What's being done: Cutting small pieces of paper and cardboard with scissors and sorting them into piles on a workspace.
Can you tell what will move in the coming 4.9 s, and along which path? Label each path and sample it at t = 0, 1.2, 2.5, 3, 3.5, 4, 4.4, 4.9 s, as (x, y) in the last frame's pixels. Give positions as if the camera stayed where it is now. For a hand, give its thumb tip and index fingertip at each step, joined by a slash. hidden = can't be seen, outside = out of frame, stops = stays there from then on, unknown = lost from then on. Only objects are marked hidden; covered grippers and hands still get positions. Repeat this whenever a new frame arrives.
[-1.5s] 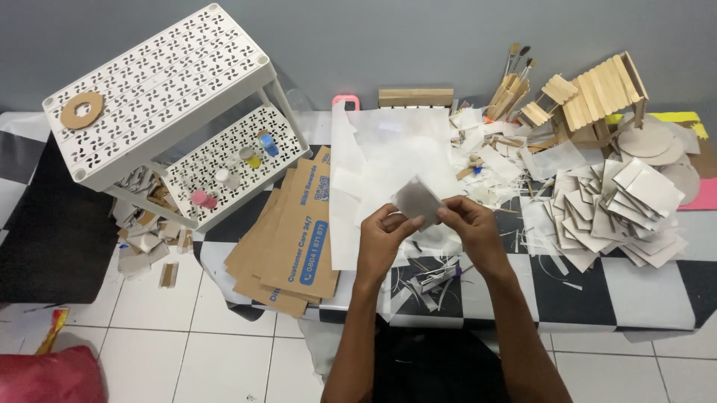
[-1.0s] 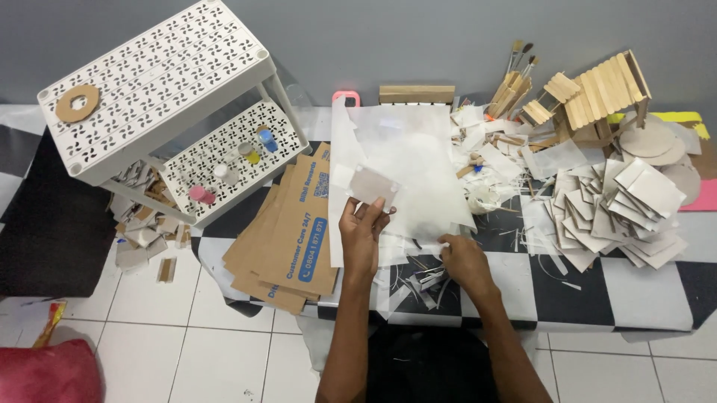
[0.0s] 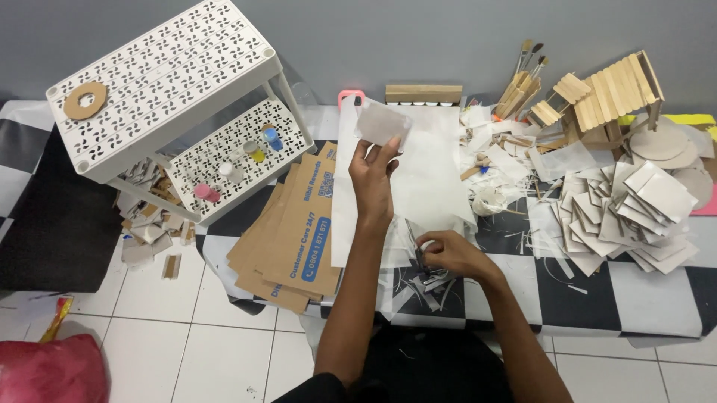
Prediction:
small grey cardboard rectangle: (382, 124) (395, 168) (412, 175) (413, 177) (412, 177) (403, 173) stops
black-handled scissors: (417, 250) (423, 209) (435, 204) (434, 205) (448, 203) (421, 216) stops
left hand: (398, 141)/(385, 135) (419, 180)/(397, 174) (439, 189)/(415, 177) (436, 190)/(413, 180) (428, 194)/(414, 180) (399, 187)/(401, 179) (413, 193)/(402, 181) (414, 196)/(404, 181)
right hand: (428, 263)/(416, 250) (414, 243)/(415, 211) (421, 236)/(422, 214) (418, 237)/(422, 217) (431, 230)/(433, 213) (415, 247)/(411, 222) stops

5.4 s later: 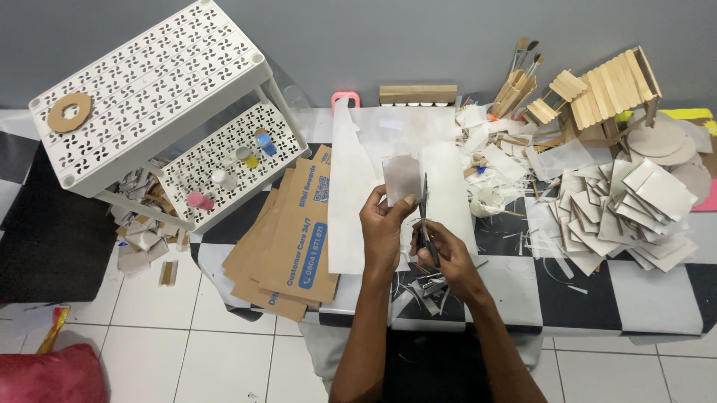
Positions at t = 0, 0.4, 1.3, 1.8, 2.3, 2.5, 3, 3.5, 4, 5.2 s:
small grey cardboard rectangle: (401, 179) (403, 180) (417, 186) (417, 186) (422, 193) (422, 193) (411, 189) (411, 190) (413, 190) (382, 210)
black-handled scissors: (425, 218) (426, 218) (433, 214) (432, 217) (438, 207) (438, 208) (430, 220) (425, 229) (416, 227) (416, 227)
left hand: (412, 201)/(402, 187) (414, 202)/(403, 187) (424, 207)/(413, 191) (425, 208)/(414, 192) (429, 215)/(419, 199) (428, 216)/(419, 200) (414, 202)/(412, 196) (413, 203)/(411, 195) (416, 205)/(413, 196) (389, 222)/(385, 220)
right hand: (418, 251)/(413, 223) (418, 251)/(415, 224) (423, 243)/(423, 221) (419, 244)/(422, 223) (425, 235)/(426, 214) (422, 235)/(427, 215) (435, 235)/(440, 226) (436, 240)/(434, 235) (431, 231)/(430, 227) (454, 238)/(452, 234)

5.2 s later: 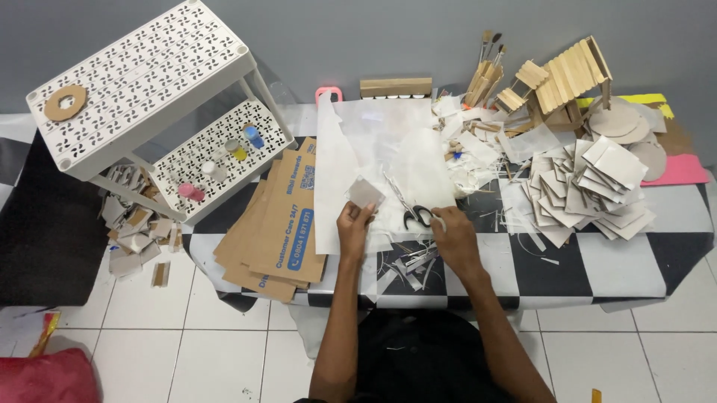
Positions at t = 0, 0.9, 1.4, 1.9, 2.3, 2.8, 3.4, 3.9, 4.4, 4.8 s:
small grey cardboard rectangle: (365, 195) (346, 198) (348, 197) (351, 196) (360, 192) (373, 187) (368, 173) (349, 162) (371, 161) (379, 164)
translucent white paper sheet: (403, 165) (401, 165) (390, 155) (416, 132) (421, 142) (439, 153) (436, 152) (387, 117) (404, 150) (413, 157)
left hand: (373, 206)/(368, 205) (354, 201)/(347, 210) (353, 203)/(350, 202) (354, 200)/(353, 200) (364, 186)/(365, 179) (354, 182)/(369, 177) (356, 168)/(358, 170) (338, 162)/(336, 161) (381, 165)/(381, 165) (380, 169)/(389, 171)
right hand: (433, 217)/(431, 214) (397, 179)/(407, 161) (401, 146)/(403, 138) (427, 138)/(430, 107) (434, 126)/(438, 97) (457, 137)/(457, 114) (464, 130)/(469, 122) (424, 178)/(413, 191) (417, 180)/(401, 171) (412, 181)/(422, 168)

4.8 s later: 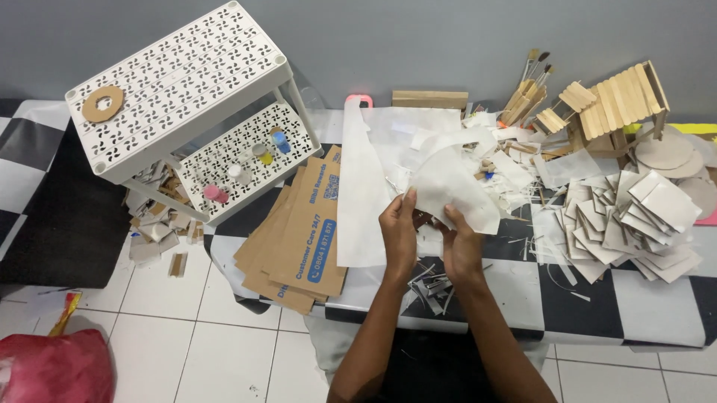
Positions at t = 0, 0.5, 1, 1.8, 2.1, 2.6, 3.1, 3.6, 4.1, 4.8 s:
small grey cardboard rectangle: (411, 188) (420, 193) (429, 198) (428, 198) (431, 198) (427, 194) (423, 193) (423, 192) (421, 192) (405, 191)
translucent white paper sheet: (450, 186) (454, 188) (455, 188) (456, 187) (453, 187) (452, 191) (448, 190) (448, 190) (448, 189) (429, 189)
left hand: (412, 193)/(421, 194) (415, 198)/(418, 195) (422, 207)/(419, 196) (420, 205)/(398, 181) (420, 205)/(419, 193) (420, 203)/(412, 188) (426, 208)/(410, 191) (418, 202)/(409, 191) (421, 204)/(408, 191) (417, 200)/(392, 186)
right hand: (444, 207)/(456, 193) (454, 205)/(468, 193) (463, 207)/(470, 193) (464, 208)/(471, 193) (464, 205)/(471, 189) (449, 208)/(455, 194) (443, 206)/(449, 196) (442, 207)/(451, 192) (440, 208)/(449, 193) (419, 213)/(420, 209)

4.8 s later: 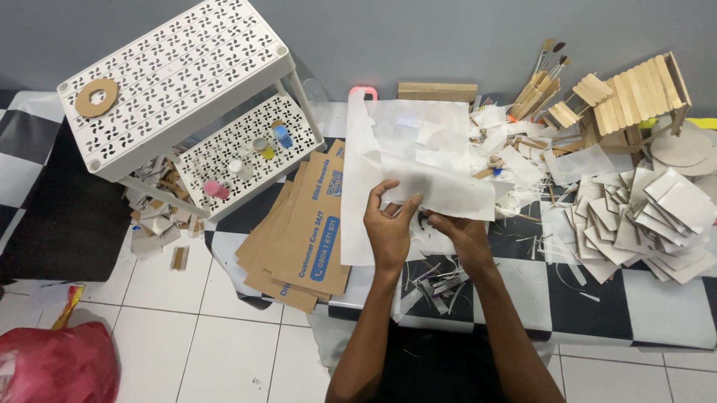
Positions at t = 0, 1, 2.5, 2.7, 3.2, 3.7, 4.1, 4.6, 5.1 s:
small grey cardboard rectangle: (411, 188) (400, 139) (418, 183) (420, 184) (426, 190) (430, 193) (431, 192) (396, 173) (400, 172)
black-handled scissors: (427, 218) (426, 219) (438, 221) (439, 221) (445, 219) (450, 214) (450, 218) (484, 245) (461, 219)
translucent white paper sheet: (436, 187) (431, 139) (449, 182) (450, 183) (457, 189) (465, 191) (464, 192) (442, 220) (442, 220)
left hand: (423, 198)/(397, 183) (416, 152)/(388, 136) (431, 192)/(403, 177) (433, 193)/(405, 178) (438, 200)/(411, 182) (445, 207)/(418, 186) (443, 205)/(418, 181) (390, 189)/(391, 155) (394, 190)/(393, 154)
right hand: (424, 212)/(425, 207) (428, 237)/(420, 222) (423, 256)/(431, 232) (425, 255)/(432, 230) (431, 249)/(436, 227) (437, 243)/(442, 221) (437, 246)/(443, 224) (495, 278)/(471, 257) (470, 246)/(457, 226)

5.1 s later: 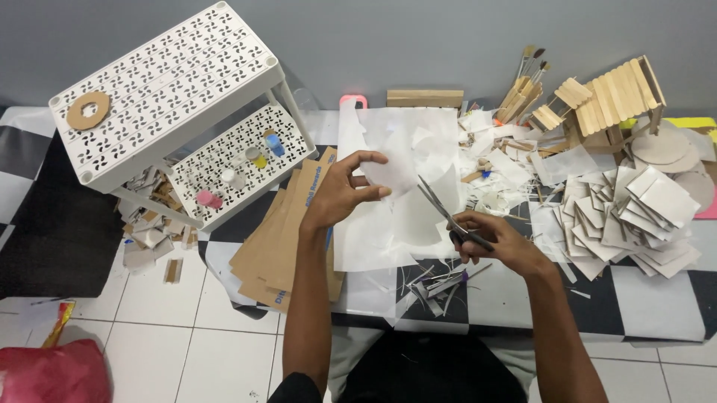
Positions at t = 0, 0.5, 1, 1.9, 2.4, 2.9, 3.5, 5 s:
small grey cardboard rectangle: (390, 176) (404, 184) (403, 186) (415, 202) (413, 204) (416, 213) (409, 200) (448, 184)
black-handled scissors: (451, 221) (449, 220) (447, 221) (440, 214) (438, 216) (438, 215) (436, 227) hidden
left hand: (384, 194)/(383, 159) (399, 203)/(401, 164) (401, 205)/(403, 165) (407, 216)/(417, 179) (404, 219)/(414, 183) (409, 227)/(422, 193) (406, 215)/(409, 178) (484, 227)/(451, 179)
right hand: (461, 247)/(448, 228) (455, 249)/(444, 223) (452, 252)/(444, 225) (441, 244)/(436, 218) (438, 249)/(434, 225) (434, 245)/(432, 222) (441, 240)/(433, 226) (527, 222)/(526, 219)

